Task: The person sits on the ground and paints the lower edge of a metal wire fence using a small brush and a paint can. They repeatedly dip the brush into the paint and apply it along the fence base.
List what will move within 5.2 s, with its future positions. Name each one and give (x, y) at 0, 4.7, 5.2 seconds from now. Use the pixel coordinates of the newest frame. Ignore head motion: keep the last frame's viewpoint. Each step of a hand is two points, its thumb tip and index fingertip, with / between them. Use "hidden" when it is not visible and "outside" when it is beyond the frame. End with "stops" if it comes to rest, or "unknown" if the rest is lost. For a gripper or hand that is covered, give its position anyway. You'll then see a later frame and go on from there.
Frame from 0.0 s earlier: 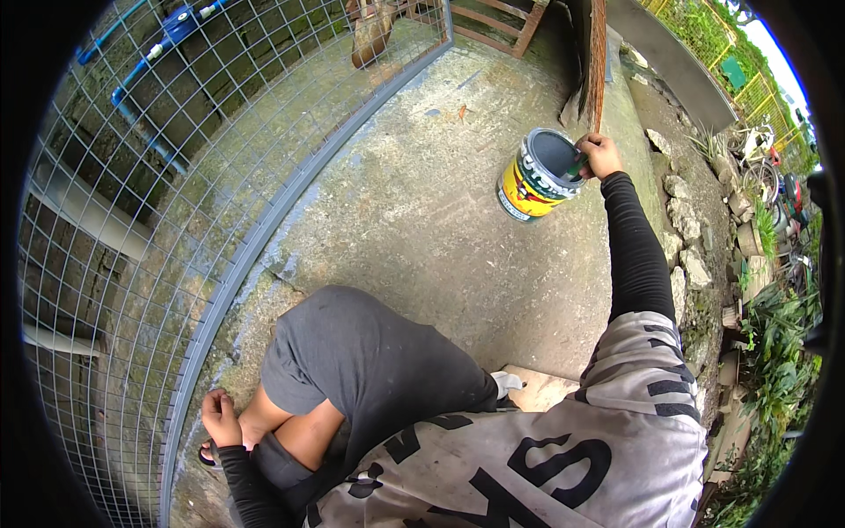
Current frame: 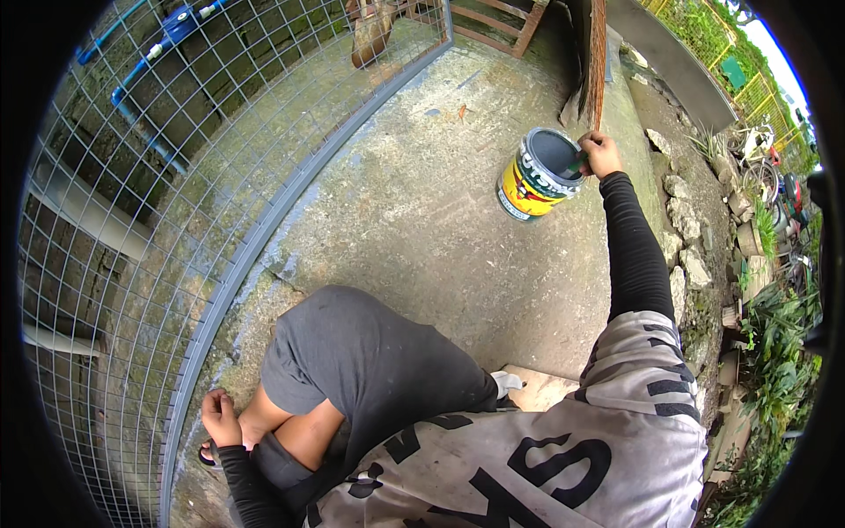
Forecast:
small paintbrush with green and black handle: (576, 164) (160, 394) (150, 383)
right hand: (584, 139)/(578, 137) (157, 390)/(155, 389) (148, 374)/(144, 376)

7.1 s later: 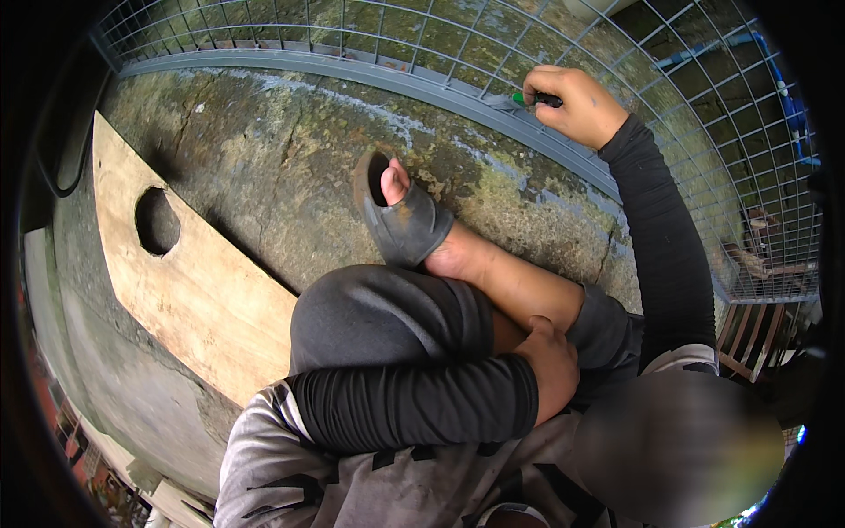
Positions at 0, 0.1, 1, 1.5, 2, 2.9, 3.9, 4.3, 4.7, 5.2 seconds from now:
small paintbrush with green and black handle: (523, 99) (529, 103) (513, 90) (519, 87) (489, 88) (473, 97) (393, 60) (400, 57) (394, 53) (389, 60)
right hand: (537, 103)/(534, 95) (540, 110)/(537, 99) (522, 98)/(522, 87) (519, 93)/(520, 85) (512, 90)/(505, 80) (492, 109)/(488, 100) (408, 60)/(403, 54) (419, 53)/(409, 47) (412, 52)/(403, 45) (409, 58)/(401, 52)

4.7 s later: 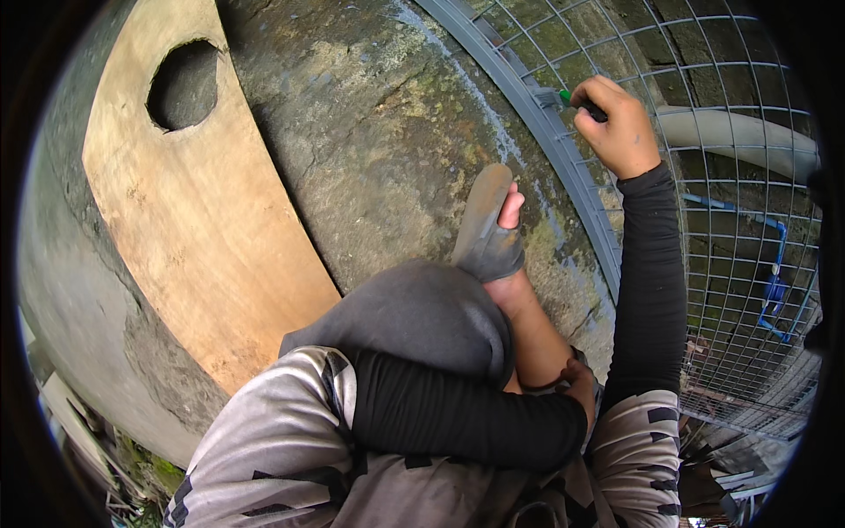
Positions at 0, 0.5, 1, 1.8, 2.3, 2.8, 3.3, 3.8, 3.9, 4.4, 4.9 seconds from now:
small paintbrush with green and black handle: (568, 98) (559, 100) (554, 88) (554, 81) (551, 57) (535, 52) (534, 50) (529, 41) (531, 43) (523, 71) (495, 70)
right hand: (583, 111)/(579, 99) (577, 113)/(573, 102) (572, 99)/(569, 87) (572, 93)/(568, 81) (577, 67)/(570, 55) (557, 59)/(552, 48) (549, 59)/(545, 49) (547, 49)/(541, 40) (549, 52)/(543, 41) (534, 98)/(533, 88) (477, 109)/(480, 102)

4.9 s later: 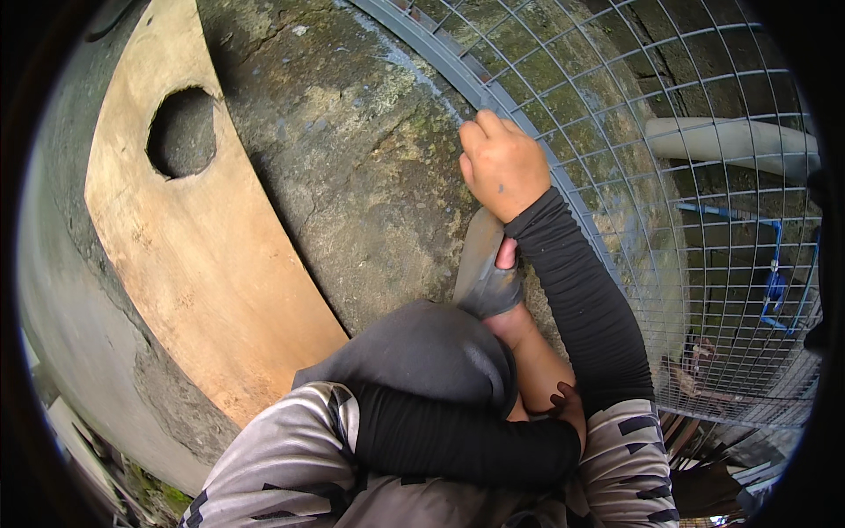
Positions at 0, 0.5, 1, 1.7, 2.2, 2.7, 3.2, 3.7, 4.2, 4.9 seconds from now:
small paintbrush with green and black handle: (486, 108) (498, 120) (521, 141) (515, 138) (551, 178) (576, 80) outside hidden (620, 91) (500, 55)
left hand: (531, 440)/(542, 410) (518, 417)/(519, 384) (492, 399)/(491, 368) (509, 409)/(508, 387) (499, 463)/(511, 447) (144, 240)/(124, 241) (163, 251)/(138, 250) (144, 240)/(124, 247) (126, 138)/(106, 145) (146, 95)/(122, 104)
right hand: (470, 149)/(473, 143) (463, 154)/(471, 147) (467, 158)/(475, 150) (472, 166)/(480, 159) (543, 232)/(545, 215) (618, 80)/(603, 68) unknown

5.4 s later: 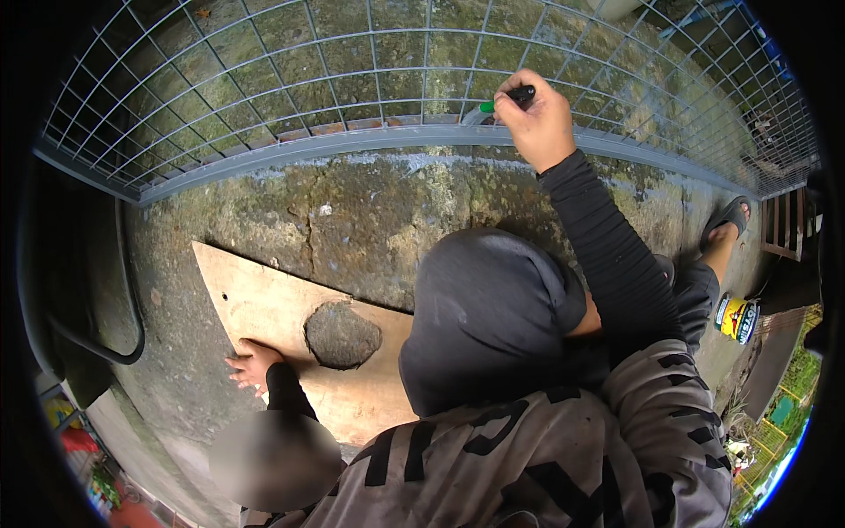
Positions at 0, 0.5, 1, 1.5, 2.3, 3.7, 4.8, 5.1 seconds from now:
small paintbrush with green and black handle: (492, 106) (496, 122) (501, 130) (512, 129) (508, 123) (464, 140) (487, 133) (518, 137)
right hand: (497, 98)/(500, 96) (500, 124)/(506, 120) (507, 138)/(512, 132) (519, 145)/(522, 136) (516, 119)/(521, 116) (449, 193)/(434, 177) (451, 184)/(439, 170) (523, 146)/(529, 134)

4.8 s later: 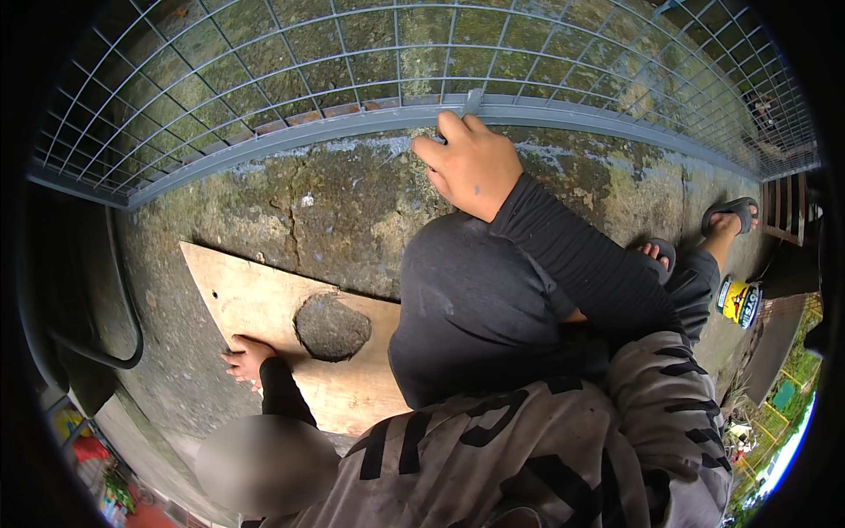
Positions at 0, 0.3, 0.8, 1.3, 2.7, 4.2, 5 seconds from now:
small paintbrush with green and black handle: (469, 112) (499, 114) (488, 82) (515, 96) (477, 141) (386, 142) (410, 133)
right hand: (433, 167)/(419, 153) (504, 123)/(511, 111) (489, 67)/(498, 65) (529, 89)/(537, 91) (472, 172)/(478, 170) (405, 181)/(402, 174) (407, 172)/(408, 161)

